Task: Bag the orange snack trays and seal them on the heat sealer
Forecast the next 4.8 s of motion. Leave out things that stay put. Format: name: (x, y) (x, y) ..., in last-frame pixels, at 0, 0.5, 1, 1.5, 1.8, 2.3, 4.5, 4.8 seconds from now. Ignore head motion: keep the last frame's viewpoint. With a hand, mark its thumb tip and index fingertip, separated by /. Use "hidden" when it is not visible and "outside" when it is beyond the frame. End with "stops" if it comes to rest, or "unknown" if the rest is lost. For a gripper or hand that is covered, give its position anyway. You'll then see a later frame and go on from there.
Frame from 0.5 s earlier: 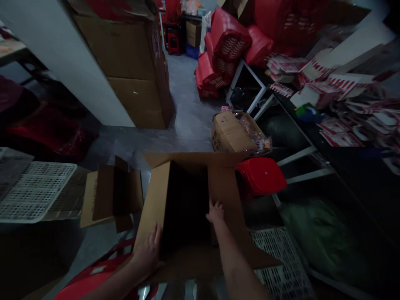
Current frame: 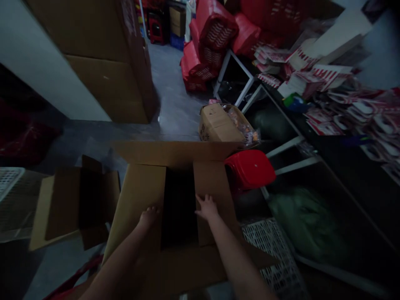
large brown cardboard box with printed arrows: (179, 208) (176, 213) (179, 192) (170, 194) (175, 191) stops
blue and green tape dispenser: (295, 103) (295, 103) (295, 103) (295, 103) (295, 103) (295, 103) hidden (348, 119)
left hand: (160, 219)/(160, 217) outside/(145, 279) (159, 215)/(150, 214) (186, 215)/(172, 204) (186, 216)/(175, 203) (187, 205)/(179, 193) (282, 130)/(278, 128) (307, 122)/(314, 119)
right hand: (197, 211)/(197, 195) (211, 233)/(211, 226) (203, 206)/(204, 203) (201, 172)/(198, 163) (208, 151)/(211, 152) (201, 196)/(207, 182) unknown

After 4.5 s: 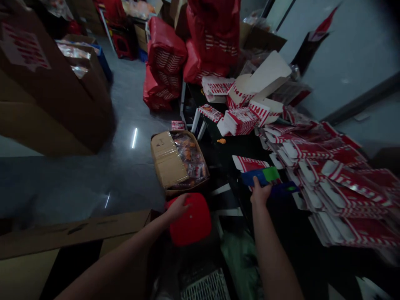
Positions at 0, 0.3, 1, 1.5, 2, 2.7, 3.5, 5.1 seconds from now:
large brown cardboard box with printed arrows: (78, 262) (78, 262) (78, 262) (78, 262) (78, 262) (78, 262) (47, 286) (51, 287)
blue and green tape dispenser: hidden (263, 186) (287, 219) (144, 250) outside outside (72, 232) (48, 255)
left hand: (191, 204)/(193, 195) (230, 180)/(240, 175) (239, 200)/(248, 193) (141, 253)/(131, 241) unknown

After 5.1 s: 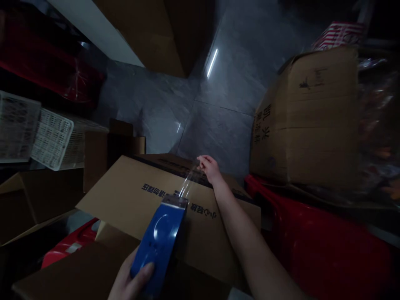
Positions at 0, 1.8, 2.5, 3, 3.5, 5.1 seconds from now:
large brown cardboard box with printed arrows: (159, 238) (169, 207) (166, 204) (157, 203) (157, 199) (177, 211)
blue and green tape dispenser: (160, 242) (163, 228) (158, 218) (150, 217) (154, 209) (179, 223)
left hand: (153, 252)/(158, 242) (169, 227)/(166, 219) (159, 216)/(155, 206) (150, 217)/(146, 213) (157, 211)/(153, 210) (186, 219)/(182, 216)
right hand: (198, 156)/(198, 159) outside/(192, 289) (226, 253)/(249, 253) (223, 247)/(231, 240) (187, 239)/(194, 225) (169, 256)/(178, 241)

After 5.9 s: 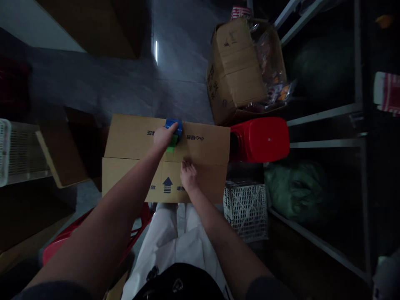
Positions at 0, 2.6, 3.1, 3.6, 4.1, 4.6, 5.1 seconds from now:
large brown cardboard box with printed arrows: (166, 161) (168, 163) (161, 163) (154, 162) (157, 162) (154, 163) (157, 166)
blue and green tape dispenser: (174, 133) (169, 138) (169, 139) (158, 137) (153, 136) (152, 138) (146, 171)
left hand: (177, 124)/(172, 134) (171, 135)/(170, 141) (171, 138)/(168, 142) (162, 138)/(159, 142) (154, 135)/(155, 140) (152, 134)/(153, 140) (145, 175)/(150, 174)
right hand: (183, 170)/(182, 162) (195, 162)/(207, 159) unknown

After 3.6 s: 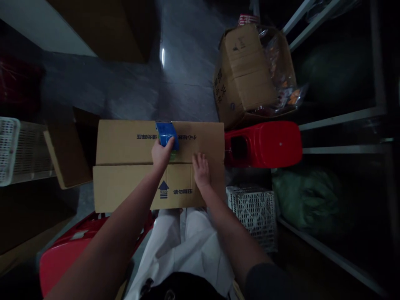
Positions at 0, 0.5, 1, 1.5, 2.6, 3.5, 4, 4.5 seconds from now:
blue and green tape dispenser: (167, 137) (161, 136) (160, 138) (154, 173) (174, 243) (169, 227) (170, 232) (175, 244)
left hand: (171, 138)/(167, 142) (163, 135)/(163, 140) (160, 134)/(161, 141) (153, 177)/(157, 177) (171, 251)/(174, 244) (166, 224)/(169, 229) unknown
right hand: (197, 167)/(193, 157) (178, 178)/(176, 169) (175, 174)/(174, 163) (177, 175)/(174, 164) (185, 180)/(179, 167) (181, 188)/(177, 173) (167, 224)/(165, 231) (207, 202)/(204, 202)

